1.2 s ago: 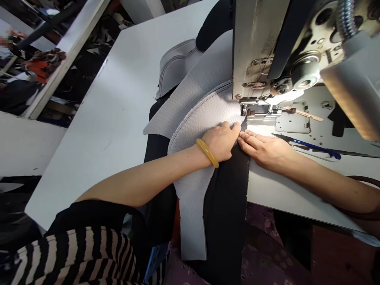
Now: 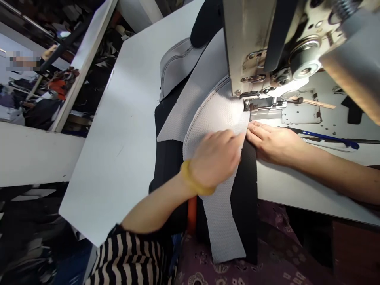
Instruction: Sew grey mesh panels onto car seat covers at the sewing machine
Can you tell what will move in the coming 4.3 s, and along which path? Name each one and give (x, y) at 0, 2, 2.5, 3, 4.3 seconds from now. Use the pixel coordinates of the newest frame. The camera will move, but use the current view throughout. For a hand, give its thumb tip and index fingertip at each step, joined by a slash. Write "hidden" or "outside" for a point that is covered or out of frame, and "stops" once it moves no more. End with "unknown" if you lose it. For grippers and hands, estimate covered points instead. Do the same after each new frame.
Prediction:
grey mesh panel: (217, 150) (229, 165) (227, 166) (228, 166) (232, 147)
black car seat cover with orange stripe: (187, 186) (182, 186) (183, 163) (181, 163) (184, 138)
left hand: (230, 149)/(237, 140) (215, 165)/(229, 153) (240, 161)/(240, 146) (244, 160)/(242, 141) (247, 130)/(242, 122)

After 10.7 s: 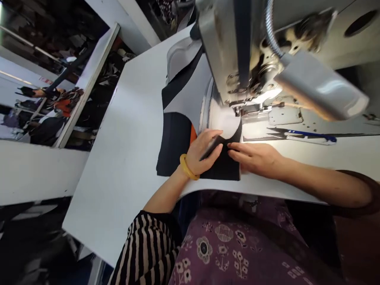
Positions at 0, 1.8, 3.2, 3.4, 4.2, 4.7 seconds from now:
grey mesh panel: (223, 123) hidden hidden (212, 131) (224, 134) (224, 134)
black car seat cover with orange stripe: (184, 131) (174, 109) hidden (177, 120) (183, 139) (185, 133)
right hand: (238, 159)/(229, 156) (227, 145)/(225, 141) unknown

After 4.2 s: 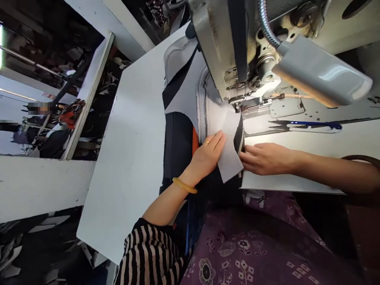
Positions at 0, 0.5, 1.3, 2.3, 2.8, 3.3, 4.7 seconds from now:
grey mesh panel: (226, 131) (226, 131) (227, 133) (235, 129) (236, 123) hidden (234, 119)
black car seat cover with orange stripe: (185, 139) (187, 132) (187, 130) (189, 127) (189, 119) (190, 115) (190, 112)
left hand: (218, 147)/(225, 136) (224, 135)/(228, 128) (224, 137)/(231, 129) (231, 133)/(234, 134) (232, 123)/(233, 124) unknown
right hand: (245, 160)/(246, 162) (245, 151)/(249, 158) (247, 150)/(240, 147) (250, 138)/(242, 144) unknown

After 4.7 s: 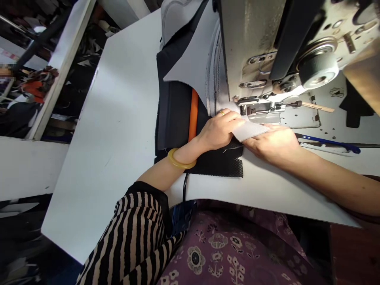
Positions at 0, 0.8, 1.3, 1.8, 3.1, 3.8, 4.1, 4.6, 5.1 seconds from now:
grey mesh panel: (237, 123) (233, 125) (233, 119) (235, 121) (232, 104) (227, 94) (234, 113) (234, 111) (231, 99)
black car seat cover with orange stripe: (187, 107) (194, 101) (189, 104) (190, 103) (183, 96) (188, 91) (189, 93) (188, 91) (187, 88)
left hand: (240, 126)/(244, 124) (228, 138)/(239, 130) (231, 139)/(242, 130) (234, 144)/(241, 132) (239, 133)/(241, 128) (235, 117)/(230, 124) (232, 131)/(233, 131) (234, 133)/(238, 130) (230, 134)/(236, 135)
right hand: (249, 134)/(243, 138) (244, 150)/(236, 151) (247, 156)/(236, 153) unknown

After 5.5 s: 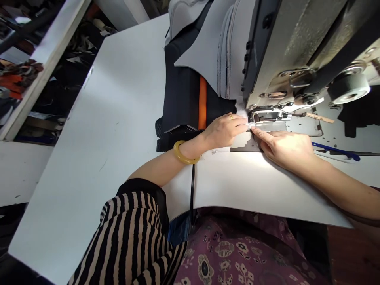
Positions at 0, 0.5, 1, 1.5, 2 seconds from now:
grey mesh panel: (239, 91) (238, 74) (237, 66) (234, 57) (233, 55)
black car seat cover with orange stripe: (196, 83) (196, 79) (195, 79) (189, 78) (186, 72)
left hand: (238, 127)/(243, 131) (237, 121)/(242, 126) (237, 121)/(241, 126) (240, 124)/(243, 127) (231, 121)/(240, 105)
right hand: (260, 139)/(254, 130) (264, 140)/(257, 133) (264, 140)/(256, 133) (265, 140)/(257, 133) (268, 140)/(261, 134)

